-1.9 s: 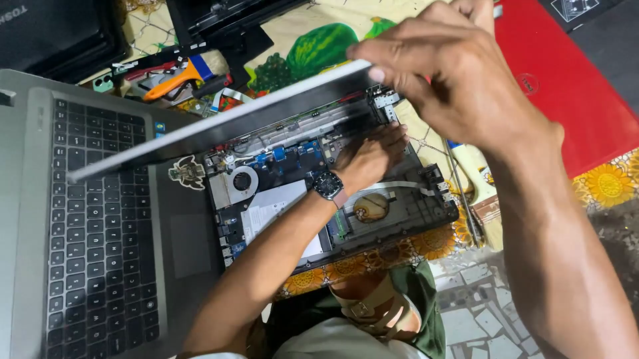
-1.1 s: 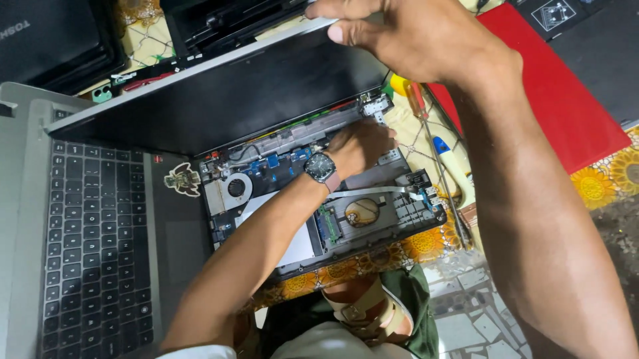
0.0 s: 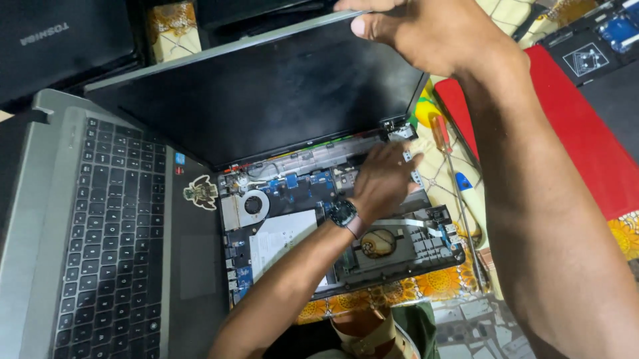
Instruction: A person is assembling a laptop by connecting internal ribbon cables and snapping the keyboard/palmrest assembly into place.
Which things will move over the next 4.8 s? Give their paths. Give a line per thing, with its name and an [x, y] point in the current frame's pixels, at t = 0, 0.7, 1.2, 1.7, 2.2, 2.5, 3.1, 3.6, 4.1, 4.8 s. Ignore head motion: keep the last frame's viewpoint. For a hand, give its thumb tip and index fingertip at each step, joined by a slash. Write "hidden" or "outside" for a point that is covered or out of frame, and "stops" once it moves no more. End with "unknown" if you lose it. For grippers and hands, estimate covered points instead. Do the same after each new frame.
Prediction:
laptop screen lid with silver edge: [275, 95] [281, 99] [282, 125] [285, 122] [285, 122] [285, 122] [285, 122] [293, 140] [293, 149] [289, 134]
left hand: [418, 183]/[420, 157] [404, 142]/[405, 127] [408, 148]/[404, 137] [409, 158]/[404, 124] [414, 157]/[394, 125] [411, 149]/[395, 128] [349, 55]/[302, 38] [351, 128]/[333, 137] [354, 147]/[326, 159] [340, 126]/[327, 130]
right hand: [356, 23]/[346, 4] [359, 37]/[347, 21] [369, 80]/[354, 61] [380, 82]/[383, 33] [418, 158]/[419, 146] [408, 148]/[404, 149] [405, 136]/[408, 150] [401, 137]/[441, 120] [400, 136]/[414, 147] [408, 132]/[415, 138]

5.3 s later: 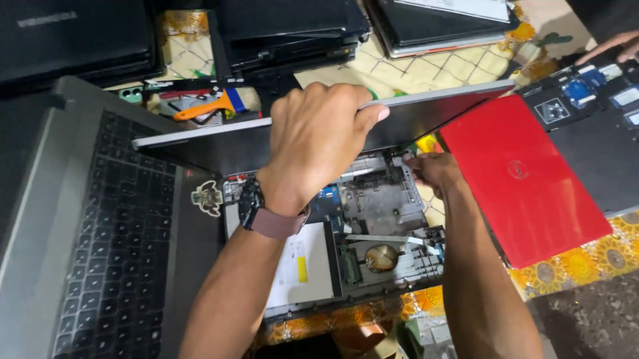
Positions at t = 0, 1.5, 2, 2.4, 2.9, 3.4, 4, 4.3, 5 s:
laptop screen lid with silver edge: [319, 130] [312, 104] [314, 106] [317, 107] stops
left hand: [383, 108]/[347, 132] [359, 49]/[325, 69] unknown
right hand: [404, 157]/[420, 161] [405, 165]/[429, 160] [402, 164]/[417, 167] [405, 167]/[412, 166] [408, 167]/[416, 169] [404, 167]/[409, 163] [415, 212]/[416, 199] [412, 211]/[417, 203] [411, 211]/[413, 204]

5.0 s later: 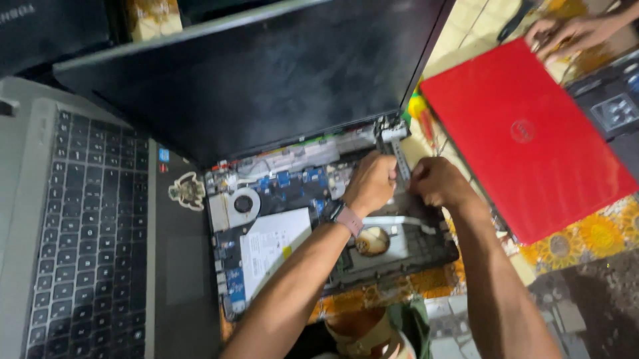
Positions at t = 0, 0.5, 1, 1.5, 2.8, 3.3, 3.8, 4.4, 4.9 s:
left hand: [392, 182]/[393, 179] [391, 192]/[398, 157] [390, 190]/[393, 179] [387, 184]/[388, 186] [391, 172]/[388, 182] [404, 165]/[399, 183] [393, 170]/[392, 183] [400, 176]/[396, 176] [397, 175]/[400, 177]
right hand: [410, 188]/[413, 180] [415, 184]/[409, 179] [402, 150]/[406, 151] [413, 139]/[416, 141] [405, 151]/[412, 155] [401, 146]/[409, 140] [397, 152]/[412, 144] [418, 190]/[420, 187] [425, 186]/[424, 184]

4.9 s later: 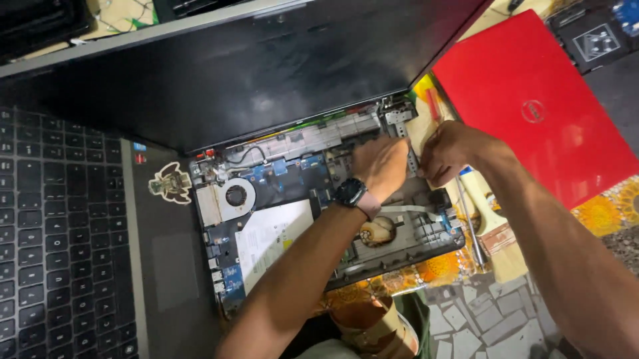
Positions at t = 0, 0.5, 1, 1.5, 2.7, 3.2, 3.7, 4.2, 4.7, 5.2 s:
left hand: [400, 158]/[402, 159] [395, 171]/[392, 161] [400, 178]/[402, 155] [404, 160]/[397, 160] [401, 163]/[396, 165] [400, 167]/[398, 164] [400, 165]/[395, 164] [400, 158]/[399, 157] [404, 166]/[403, 159] [302, 234]/[304, 208]
right hand: [426, 168]/[424, 165] [440, 171]/[434, 170] [427, 154]/[421, 156] [389, 136]/[407, 133] [404, 129]/[412, 134] [392, 135]/[403, 135] [420, 167]/[419, 162] [423, 170]/[421, 168] [424, 166]/[423, 152] [475, 285]/[472, 281]

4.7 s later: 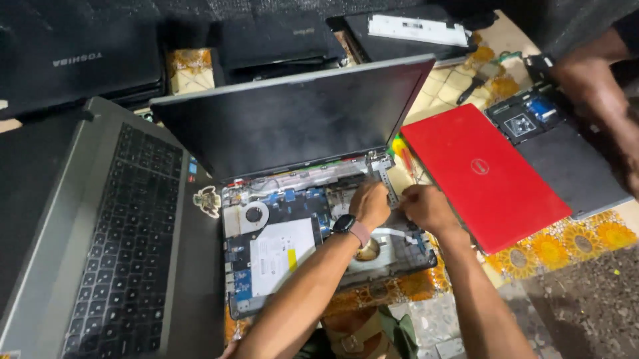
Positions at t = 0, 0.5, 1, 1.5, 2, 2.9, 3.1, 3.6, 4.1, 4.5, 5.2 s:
silver optical drive with yellow label: [284, 255] [284, 255] [284, 255] [288, 259] [290, 253] [323, 279] [370, 235] [399, 193] [386, 195] [382, 198] [379, 199]
left hand: [385, 200]/[385, 197] [304, 230]/[307, 213] [253, 283]/[238, 266] [261, 284]/[255, 268] [260, 288]/[251, 272] [279, 281]/[281, 266] [300, 267]/[302, 253] [333, 227]/[334, 213] [336, 216]/[339, 200] [340, 191]/[346, 183] [341, 184]/[345, 194]
right hand: [403, 204]/[402, 195] [448, 300]/[447, 299] [395, 288]/[388, 276] [326, 280]/[325, 278] [331, 275]/[331, 263] [396, 273]/[363, 271] [422, 246]/[409, 245] [438, 208]/[438, 199] [424, 210]/[423, 202] [420, 210]/[419, 203] [412, 209]/[410, 204]

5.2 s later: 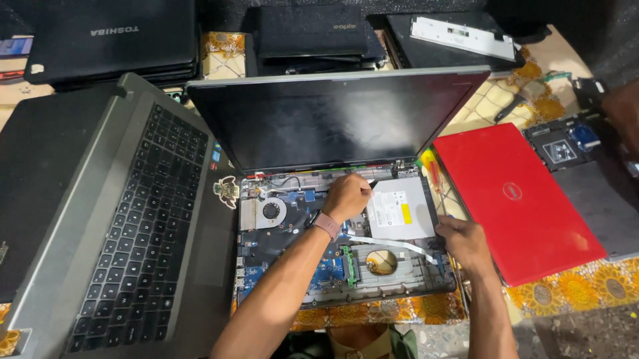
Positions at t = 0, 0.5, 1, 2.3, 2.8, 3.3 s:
left hand: [365, 190]/[368, 200] [371, 189]/[372, 187] [389, 187]/[391, 183] [383, 203]/[387, 183] [384, 202]/[385, 183] [382, 221]/[380, 198]
right hand: [436, 225]/[434, 218] [440, 225]/[436, 220] [433, 199]/[435, 200] [416, 200]/[420, 182] [414, 202]/[419, 184] [393, 224]/[401, 205]

